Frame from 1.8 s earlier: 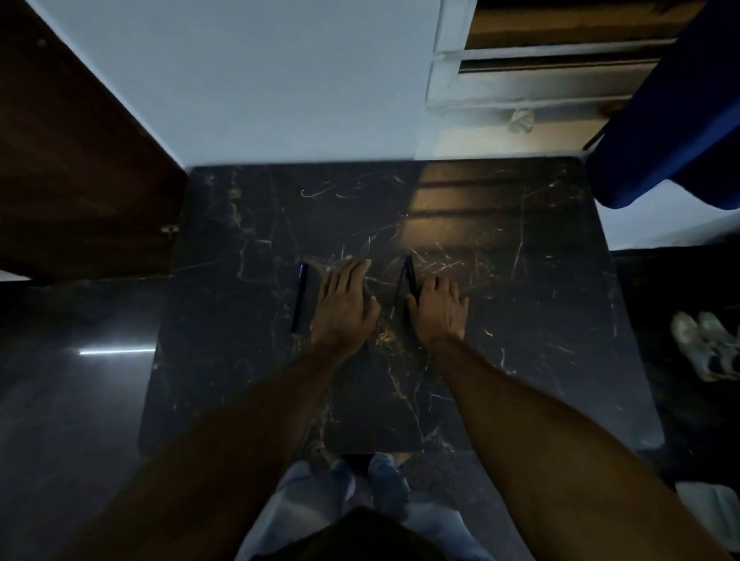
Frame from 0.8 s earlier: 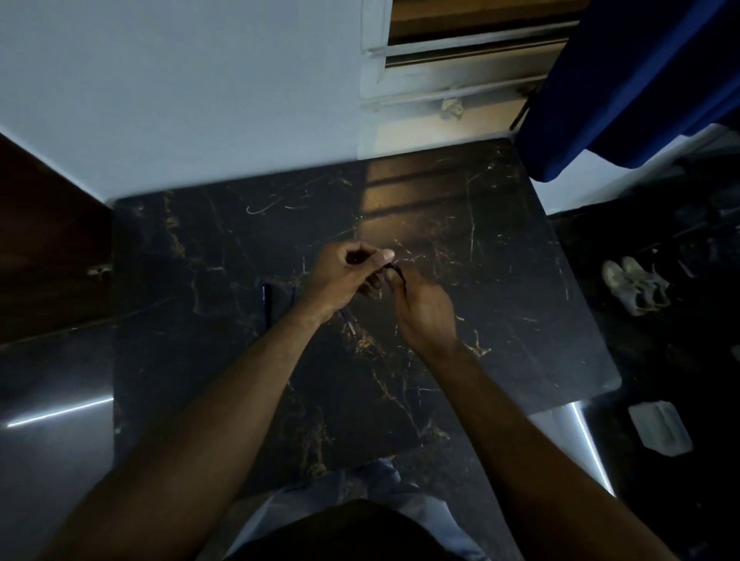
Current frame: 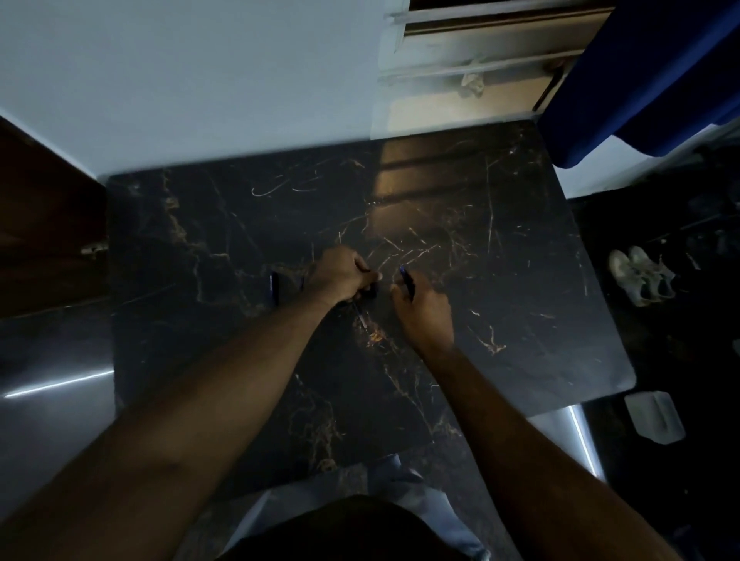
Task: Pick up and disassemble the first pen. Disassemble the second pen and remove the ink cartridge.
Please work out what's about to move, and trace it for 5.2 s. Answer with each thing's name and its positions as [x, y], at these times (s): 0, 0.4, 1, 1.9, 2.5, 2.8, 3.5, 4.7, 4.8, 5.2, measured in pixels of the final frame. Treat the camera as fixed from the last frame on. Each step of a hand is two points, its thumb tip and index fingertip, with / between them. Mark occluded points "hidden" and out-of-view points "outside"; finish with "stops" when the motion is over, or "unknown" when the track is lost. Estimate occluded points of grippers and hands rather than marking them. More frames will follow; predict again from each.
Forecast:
black pen barrel: [409, 286] [419, 299] [423, 256] [420, 269] [417, 244] [422, 245] [421, 251] [446, 294] [451, 298] [471, 309]
blue-tipped pen grip: [405, 273] [411, 285] [407, 218] [389, 254] [373, 237] [379, 241] [365, 241] [356, 264] [351, 275] [387, 310]
blue ink cartridge: hidden hidden hidden hidden hidden hidden hidden [400, 281] [414, 288] [434, 294]
left hand: [379, 274]/[369, 282] [384, 275]/[375, 265] [408, 218]/[419, 224] [393, 243]/[386, 257] [371, 221]/[366, 257] [375, 230]/[372, 247] [375, 243]/[381, 239] [358, 266]/[357, 262] [358, 279]/[354, 273] [389, 312]/[381, 312]
right hand: [397, 286]/[405, 273] [416, 301]/[409, 296] [418, 231]/[409, 261] [413, 260]/[410, 281] [405, 252]/[401, 240] [406, 253]/[401, 238] [403, 259]/[398, 242] [420, 295]/[425, 297] [428, 299]/[433, 303] [444, 306]/[448, 310]

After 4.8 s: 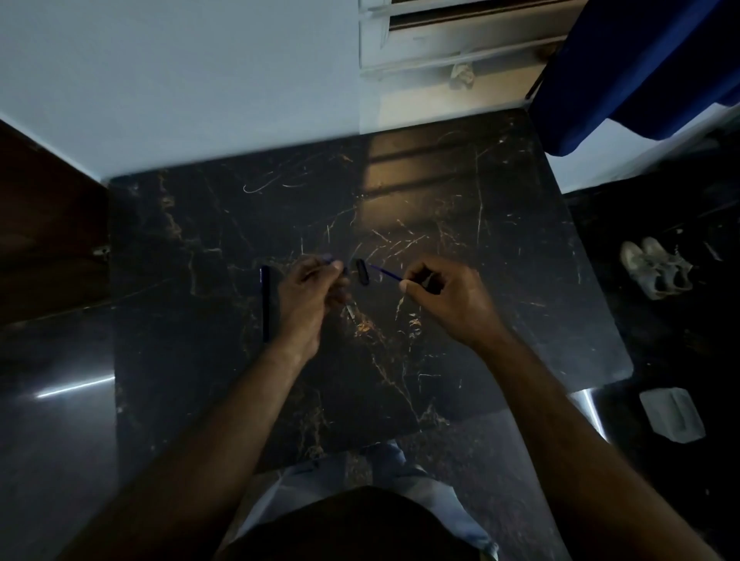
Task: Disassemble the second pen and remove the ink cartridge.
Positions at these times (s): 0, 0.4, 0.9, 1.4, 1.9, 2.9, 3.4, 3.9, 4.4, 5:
black pen barrel: [428, 283] [449, 295] [452, 301] [449, 298] [447, 300] [453, 301] [453, 302] [447, 283] [466, 311] [467, 310]
blue-tipped pen grip: [332, 264] [374, 300] [375, 302] [379, 303] [382, 304] [373, 296] stops
blue ink cartridge: [390, 274] [412, 280] [415, 285] [412, 283] [409, 283] [416, 287] [417, 287] [414, 260] [404, 274] [401, 276]
left hand: [339, 267]/[335, 262] [375, 302]/[368, 302] [382, 304]/[371, 295] [385, 307]/[372, 294] [389, 307]/[372, 294] [374, 298]/[367, 291] [378, 300]/[367, 284] [407, 254]/[409, 253] [398, 248]/[391, 249] [400, 252]/[387, 241]
right hand: [404, 285]/[409, 288] [421, 292]/[425, 295] [423, 298]/[427, 299] [421, 298]/[424, 297] [419, 298]/[422, 297] [426, 299]/[428, 300] [424, 300]/[427, 300] [423, 279]/[422, 284] [439, 306]/[440, 308] [440, 305]/[441, 305]

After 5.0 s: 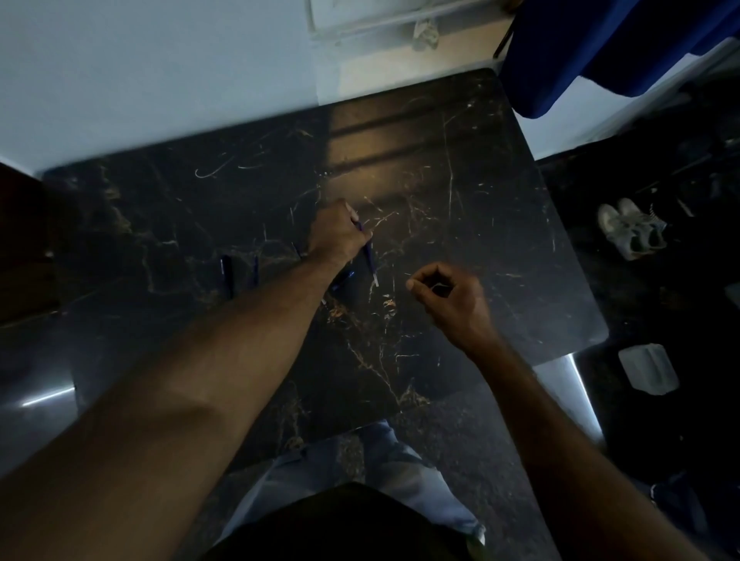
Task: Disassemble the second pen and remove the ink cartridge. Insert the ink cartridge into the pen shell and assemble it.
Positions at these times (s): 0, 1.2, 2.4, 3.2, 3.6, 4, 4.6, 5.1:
black pen barrel: [438, 288] [418, 284] [430, 254] [432, 230] [439, 241] [448, 224] [433, 218] [426, 220]
blue-tipped pen grip: [345, 279] [345, 279] [345, 279] [345, 279] [344, 285] [342, 140] [334, 131] [357, 175]
blue ink cartridge: hidden [301, 288] [333, 200] [388, 197] [400, 208] [402, 183] [373, 173] hidden
left hand: [370, 231]/[355, 220] [312, 253]/[290, 263] [299, 174]/[305, 181] [338, 253]/[333, 258] [345, 289]/[338, 284] [353, 156]/[357, 149] [345, 148]/[345, 148] [364, 194]/[364, 185]
right hand: [410, 284]/[411, 284] [393, 284]/[390, 281] [401, 257]/[400, 229] [400, 226]/[410, 212] [416, 239]/[421, 223] [425, 217]/[424, 189] [407, 214]/[404, 183] [390, 212]/[405, 196]

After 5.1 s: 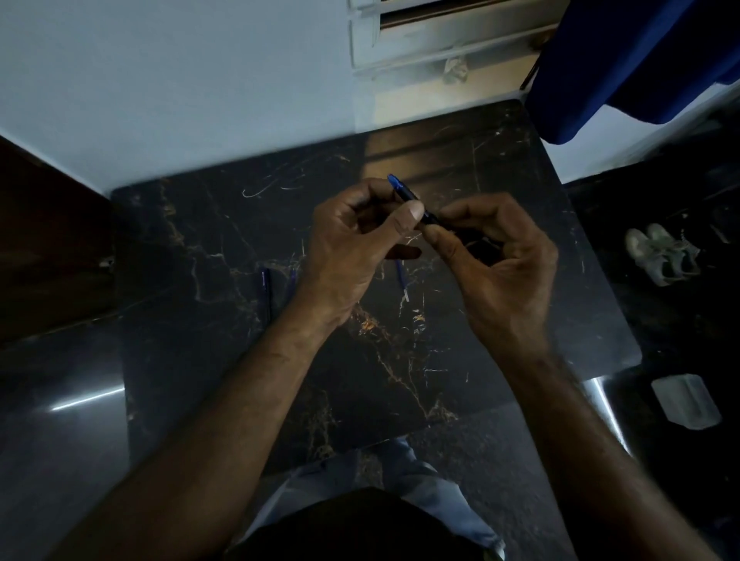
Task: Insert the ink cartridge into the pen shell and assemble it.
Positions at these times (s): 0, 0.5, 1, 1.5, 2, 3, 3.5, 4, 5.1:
black pen barrel: [468, 236] [461, 229] [440, 203] [455, 206] [444, 222] [438, 216] [470, 207] [482, 208] [491, 173]
black pen cap: [366, 272] [366, 272] [366, 272] [366, 272] [366, 272] [366, 272] [366, 272] [373, 238] [407, 152]
blue-tipped pen grip: [406, 196] [396, 199] [360, 198] [364, 194] [369, 208] [381, 192] [423, 195] [431, 207] hidden
left hand: [411, 212]/[412, 204] [406, 213]/[410, 205] [375, 203]/[377, 200] [377, 203]/[379, 193] [380, 218]/[383, 208] [390, 207]/[395, 187] [366, 236]/[364, 232] [379, 249]/[376, 249] [419, 165]/[395, 141]
right hand: [435, 228]/[448, 215] [433, 233]/[438, 212] [442, 213]/[452, 187] [443, 210]/[446, 209] [459, 203]/[445, 238] [438, 205]/[431, 233] [465, 217]/[474, 222] [479, 229]/[482, 230] [492, 198]/[491, 200]

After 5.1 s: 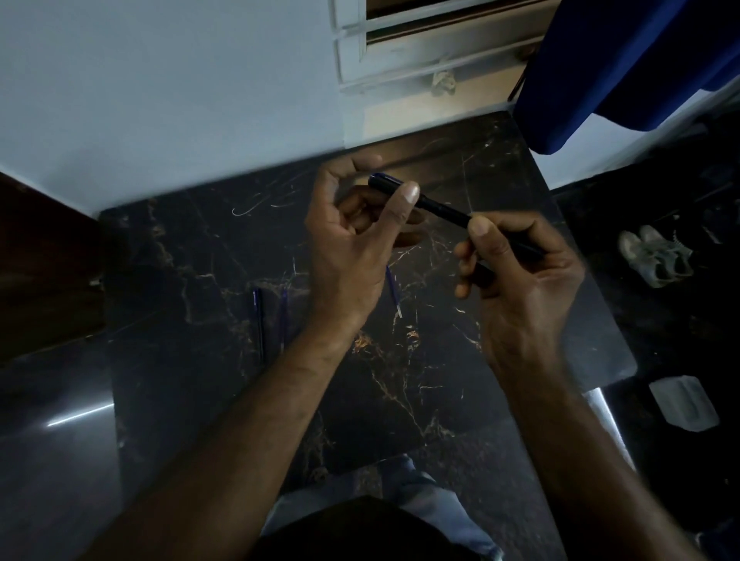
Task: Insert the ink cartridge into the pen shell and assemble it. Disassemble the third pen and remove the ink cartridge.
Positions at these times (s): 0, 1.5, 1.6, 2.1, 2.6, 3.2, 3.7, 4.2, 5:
black pen barrel: [468, 222] [373, 286] stops
black pen cap: [388, 185] [392, 261] stops
black pen barrel: [259, 329] [259, 329] [259, 329] [256, 326] [258, 311] [282, 265] [330, 293] [328, 309] [331, 315]
black pen cap: [257, 300] [257, 300] [257, 300] [254, 295] [250, 277] [259, 250] [254, 290] [260, 282] [254, 288]
left hand: [403, 193]/[378, 170] [213, 293]/[216, 286] [223, 293]/[224, 289] [260, 295]/[247, 297] [247, 278]/[244, 280] [253, 252]/[259, 249] [252, 284]/[240, 280] [265, 286]/[254, 286] [241, 277]/[243, 281]
right hand: [477, 227]/[476, 228] [406, 283]/[415, 288] [409, 287]/[414, 290] [416, 300]/[414, 301] [295, 295]/[295, 293] [266, 258]/[266, 274] [302, 293]/[312, 298] [328, 297]/[315, 317] [325, 303]/[309, 299]

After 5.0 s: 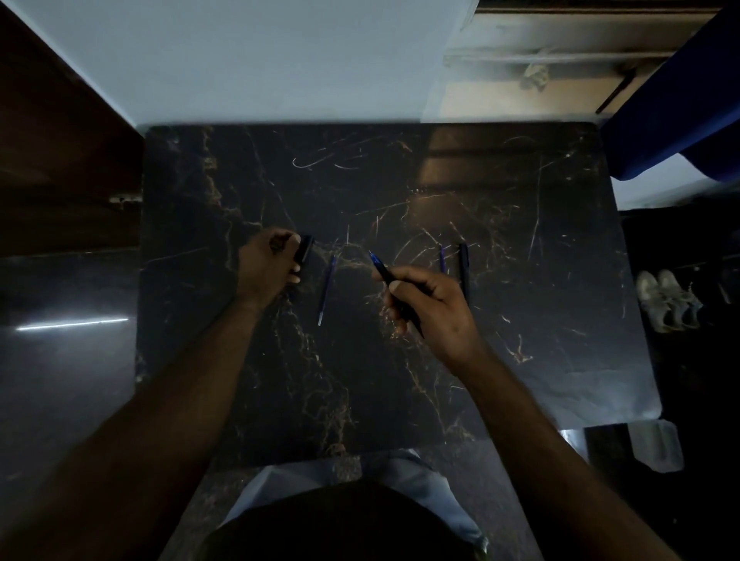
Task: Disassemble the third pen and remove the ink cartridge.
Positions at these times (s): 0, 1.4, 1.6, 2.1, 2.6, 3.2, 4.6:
black pen barrel: [402, 301] [525, 165] [537, 166] [535, 177] [495, 180] [469, 183] [461, 225]
blue-tipped pen grip: [380, 267] [435, 161] [448, 156] [443, 166] [417, 169] [390, 171] [298, 287]
left hand: [295, 235]/[296, 240] [436, 159]/[427, 140] [442, 147]/[424, 147] [421, 152]/[435, 151] [400, 154]/[395, 171] [391, 150]/[391, 168] [309, 288]/[301, 282]
right hand: [398, 287]/[380, 278] [495, 153]/[496, 167] [507, 151]/[507, 171] [506, 171]/[493, 173] [466, 178]/[450, 173] [448, 173]/[425, 178] [442, 223]/[422, 211]

